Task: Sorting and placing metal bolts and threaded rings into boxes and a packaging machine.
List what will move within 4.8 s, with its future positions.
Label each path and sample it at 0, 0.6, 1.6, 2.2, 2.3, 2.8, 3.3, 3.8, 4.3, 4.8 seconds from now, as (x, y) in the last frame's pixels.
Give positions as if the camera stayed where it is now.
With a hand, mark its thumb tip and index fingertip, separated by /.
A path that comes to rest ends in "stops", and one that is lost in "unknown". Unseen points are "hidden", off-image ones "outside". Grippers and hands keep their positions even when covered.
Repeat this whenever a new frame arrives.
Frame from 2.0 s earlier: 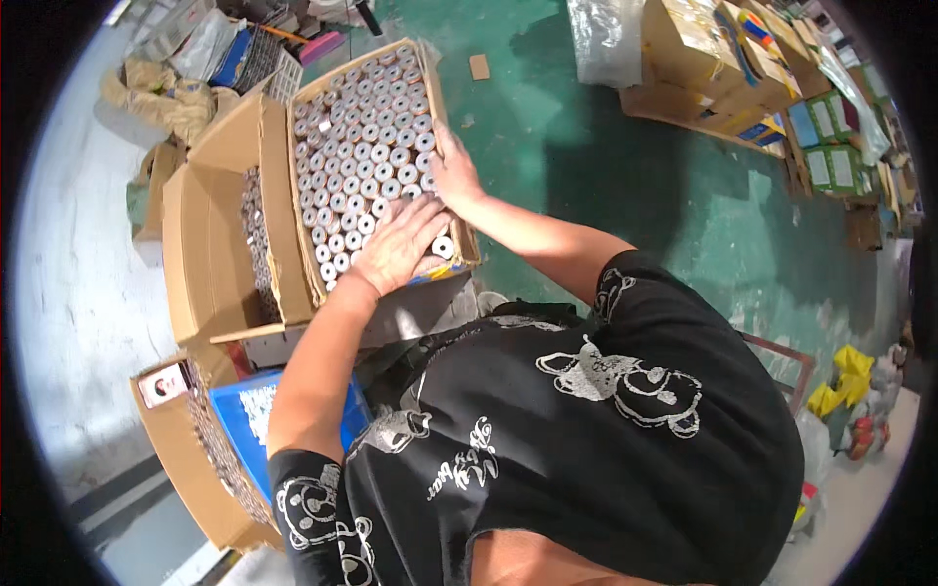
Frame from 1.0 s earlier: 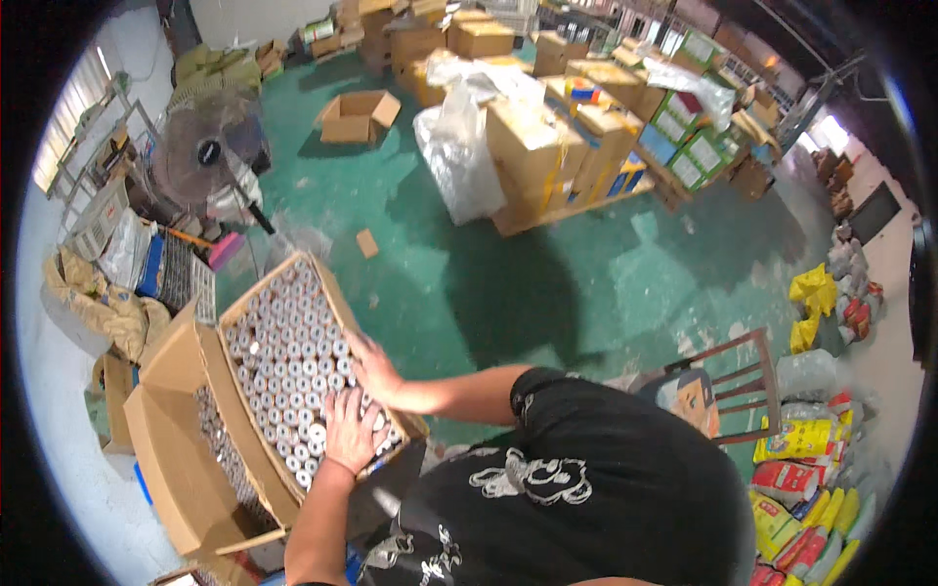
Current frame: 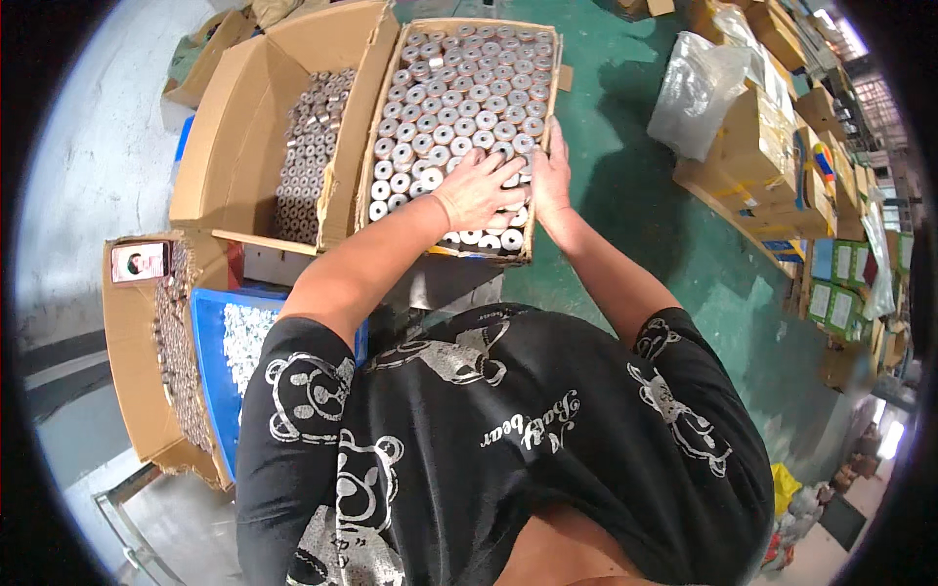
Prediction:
handful of metal threaded rings: hidden hidden hidden (297, 133) (239, 143) (164, 295) (210, 468) hidden hidden hidden
handful of silver bolts: hidden hidden hidden hidden hidden hidden hidden (267, 366) (271, 359) (232, 350)
left hand: (509, 215)/(522, 190) (495, 167)/(484, 141) (296, 450)/(279, 442) (335, 497)/(326, 492) (335, 495)/(328, 491) (331, 490)/(326, 489) (340, 478)/(338, 481) (327, 490)/(322, 485) stops
right hand: (537, 152)/(553, 120) (532, 149)/(549, 118) (301, 130)/(301, 131) (280, 134)/(287, 138) (215, 158)/(222, 164) (161, 307)/(161, 290) (212, 481)/(215, 471) (273, 373)/(264, 372) (278, 358)/(278, 350) (215, 358)/(221, 361)

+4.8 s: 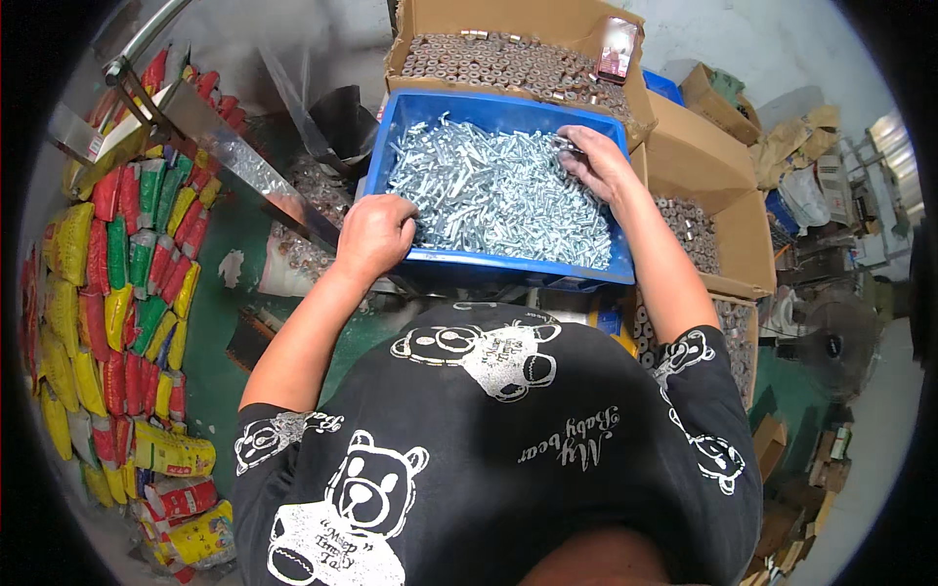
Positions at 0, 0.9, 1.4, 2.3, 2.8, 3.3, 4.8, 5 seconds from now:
handful of silver bolts: (569, 151) (436, 138) (616, 186) hidden hidden hidden hidden hidden
handful of metal threaded rings: hidden hidden hidden (697, 318) (691, 229) (675, 149) hidden hidden
left hand: (409, 219)/(407, 219) (433, 231)/(428, 232) (408, 228)/(415, 218) (391, 223)/(402, 216) (393, 233)/(402, 224) (402, 234)/(407, 226) (403, 221)/(408, 214) (403, 221)/(408, 216)
right hand: (564, 130)/(555, 132) (420, 126)/(434, 137) (623, 174)/(610, 168) (697, 313)/(691, 303) (656, 231)/(656, 236) (669, 142)/(662, 147) (534, 199)/(524, 189) (533, 187)/(528, 177)

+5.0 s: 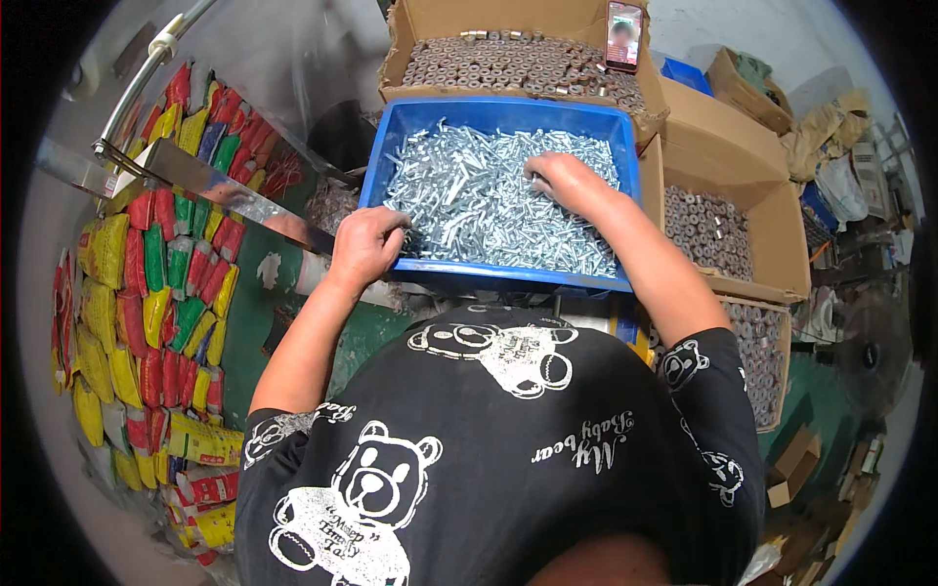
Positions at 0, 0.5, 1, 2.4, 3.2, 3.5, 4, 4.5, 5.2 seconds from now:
handful of silver bolts: (536, 177) (564, 143) hidden hidden hidden hidden hidden hidden hidden
handful of metal threaded rings: hidden hidden hidden (732, 315) (745, 320) (707, 245) (608, 118) (504, 34) (450, 30)
left hand: (397, 231)/(403, 225) (402, 230)/(406, 225) (421, 235)/(416, 238) (397, 229)/(406, 224) (388, 237)/(398, 230) (383, 240)/(392, 231) (397, 242)/(401, 233) (410, 244)/(405, 243) (419, 248)/(410, 251)
right hand: (535, 188)/(530, 178) (556, 130)/(549, 133) (484, 128)/(496, 128) (730, 302)/(731, 300) (744, 303)/(741, 295) (727, 210)/(727, 212) (734, 240)/(739, 244) (501, 33)/(511, 33) (444, 32)/(458, 37)

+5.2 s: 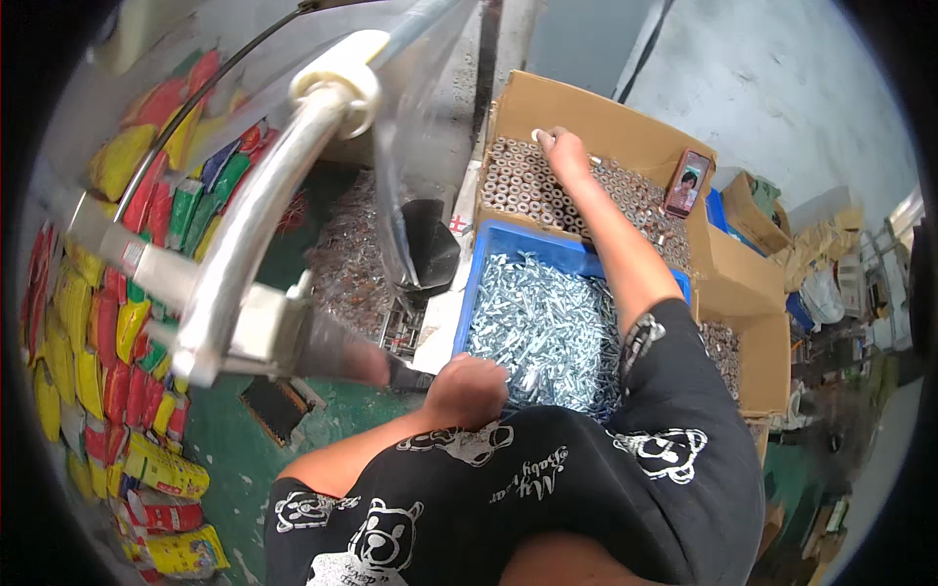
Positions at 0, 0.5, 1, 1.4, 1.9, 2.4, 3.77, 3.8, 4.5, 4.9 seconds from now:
handful of metal threaded rings: (539, 138) (633, 182) (590, 148) (553, 158) hidden hidden hidden hidden hidden hidden
left hand: (500, 386)/(493, 388) (498, 381)/(494, 382) (496, 385)/(490, 388) (498, 392)/(493, 387) (499, 401)/(496, 389) (496, 399)/(497, 384) (481, 372)/(483, 367) (481, 372)/(483, 367) (475, 410)/(483, 392) (468, 424)/(482, 402)
right hand: (535, 140)/(544, 147) (637, 154)/(626, 159) (581, 141)/(584, 148) (551, 158)/(557, 155) (547, 147)/(546, 147) (541, 148)/(543, 149) (610, 259)/(614, 240) (611, 258)/(613, 241) (632, 284)/(625, 257) (630, 298)/(621, 268)

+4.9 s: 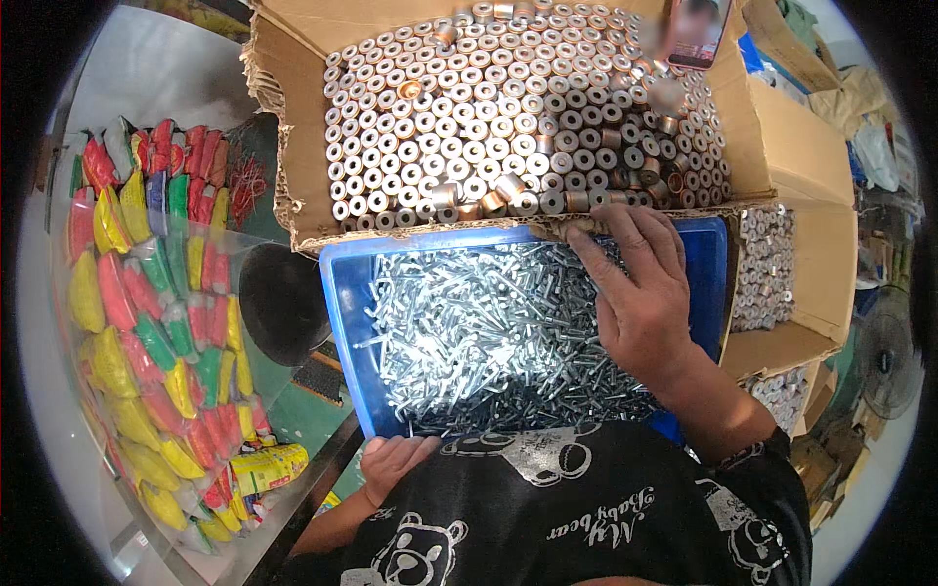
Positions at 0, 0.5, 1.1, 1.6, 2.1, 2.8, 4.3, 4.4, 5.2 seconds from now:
handful of silver bolts: hidden hidden hidden hidden (621, 241) (583, 225) hidden hidden hidden
left hand: (427, 462)/(435, 439) (433, 448)/(433, 434) (438, 434)/(430, 442) (440, 434)/(436, 442) (443, 432)/(436, 433) (445, 431)/(437, 430) (413, 421)/(421, 411) (414, 417)/(420, 405) (409, 429)/(415, 419)
right hand: (611, 283)/(585, 236) (502, 177)/(491, 165) (416, 63)/(426, 54) (414, 69)/(431, 50) (613, 263)/(614, 235) (576, 219)/(578, 218) (765, 380)/(769, 367) (744, 375)/(751, 361) (736, 226)/(736, 223)

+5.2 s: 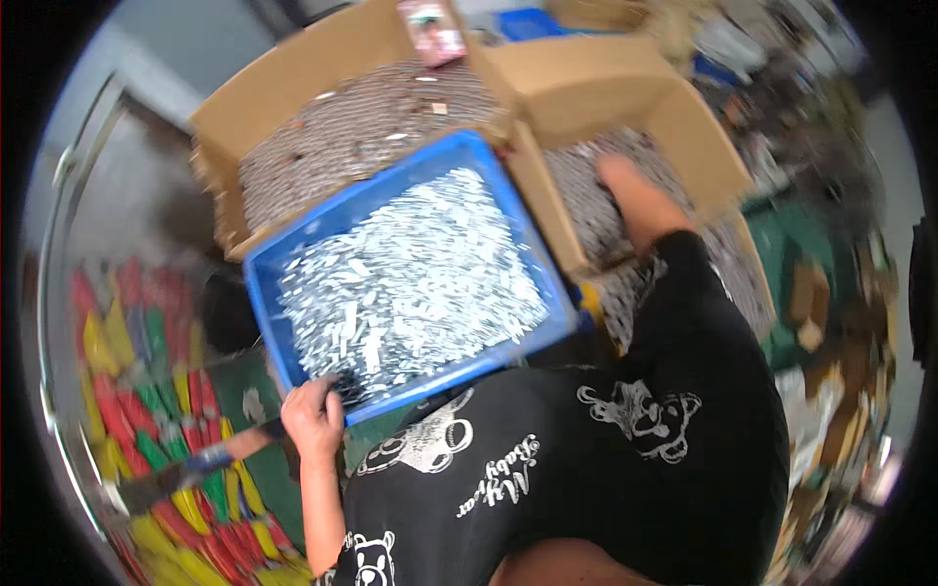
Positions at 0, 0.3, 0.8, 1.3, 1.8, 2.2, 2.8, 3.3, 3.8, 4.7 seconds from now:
handful of silver bolts: hidden hidden hidden hidden (399, 238) (424, 238) (416, 218) hidden hidden hidden
left hand: (329, 393)/(332, 382) (339, 392)/(340, 383) (345, 385)/(345, 382) (359, 372)/(354, 375) (348, 370)/(348, 367) (335, 376)/(335, 369) (335, 377)/(335, 368) (360, 365)/(361, 361) (366, 372)/(362, 369) (330, 376)/(336, 366)
right hand: (598, 169)/(600, 168) (610, 177)/(616, 177) (314, 124)/(316, 110) (233, 214)/(227, 204) (406, 247)/(387, 233) (436, 251)/(426, 243) (412, 224)/(417, 222) (379, 213)/(382, 199) (295, 225)/(297, 206) (659, 264)/(660, 257)

